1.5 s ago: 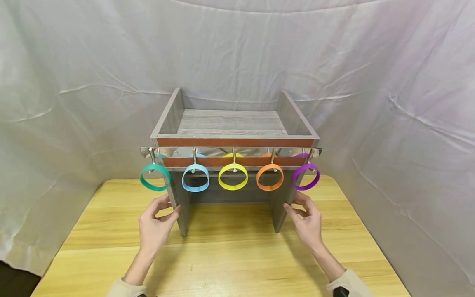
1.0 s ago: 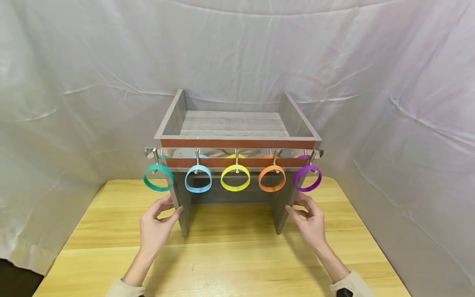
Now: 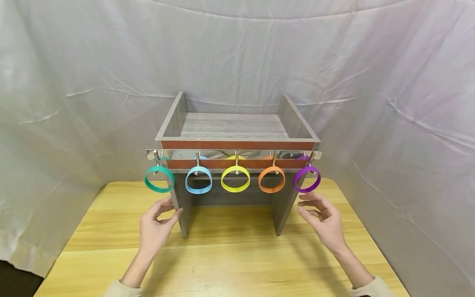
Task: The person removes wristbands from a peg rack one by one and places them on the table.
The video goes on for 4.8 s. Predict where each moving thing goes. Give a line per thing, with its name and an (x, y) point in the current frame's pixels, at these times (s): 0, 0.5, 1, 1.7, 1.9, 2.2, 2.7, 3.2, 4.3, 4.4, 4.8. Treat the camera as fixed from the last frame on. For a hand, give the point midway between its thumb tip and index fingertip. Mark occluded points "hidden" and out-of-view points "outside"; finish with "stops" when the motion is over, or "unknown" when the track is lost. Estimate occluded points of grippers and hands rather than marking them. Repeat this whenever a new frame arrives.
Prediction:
purple wristband: (307, 180) (307, 180) (307, 180) (307, 180) (306, 180) (306, 180) (308, 181) (311, 182) (312, 209) (311, 214) (307, 229)
right hand: (304, 203) (314, 197) (330, 183) (317, 181) (315, 183) (317, 184) (321, 182) (323, 180) (324, 208) (323, 212) (318, 228)

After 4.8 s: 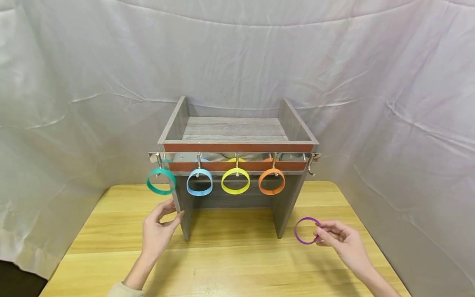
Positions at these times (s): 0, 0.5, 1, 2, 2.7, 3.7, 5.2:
purple wristband: (308, 231) (309, 245) (309, 254) stops
right hand: (319, 230) (318, 243) (317, 252) (315, 252) (318, 246) (302, 211) (279, 185)

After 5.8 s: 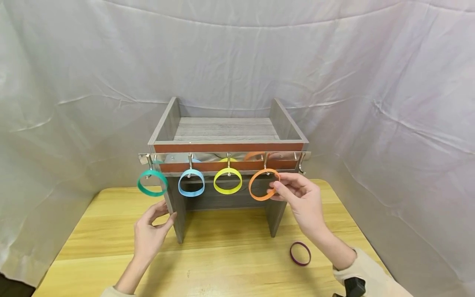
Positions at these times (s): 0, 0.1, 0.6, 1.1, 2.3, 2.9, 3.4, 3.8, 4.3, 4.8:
orange wristband: (264, 185) (265, 185) (269, 195) (276, 210) (268, 256) (266, 260) stops
right hand: (276, 181) (278, 181) (280, 190) (285, 205) (277, 251) (274, 255) (273, 257) (274, 257) (275, 257) (276, 248)

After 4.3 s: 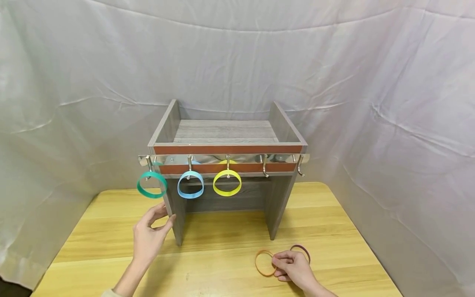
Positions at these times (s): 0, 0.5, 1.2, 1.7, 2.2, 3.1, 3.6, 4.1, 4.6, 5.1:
yellow wristband: (227, 183) (227, 183) (227, 183) (227, 183) (227, 183) (224, 186) (224, 188) (224, 188) (229, 195) (232, 209)
right hand: (274, 259) (275, 250) (268, 214) (258, 193) (244, 186) (237, 188) (238, 188) (238, 188) (243, 194) (245, 207)

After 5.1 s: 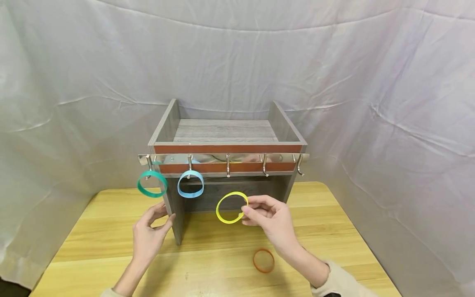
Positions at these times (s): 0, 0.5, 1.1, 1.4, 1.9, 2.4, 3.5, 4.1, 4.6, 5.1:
yellow wristband: (232, 208) (234, 225) (231, 246) (230, 258) (231, 267) stops
right hand: (245, 206) (244, 224) (241, 242) (239, 251) (239, 258) (239, 259) (234, 231) (223, 202) (208, 190) (202, 188)

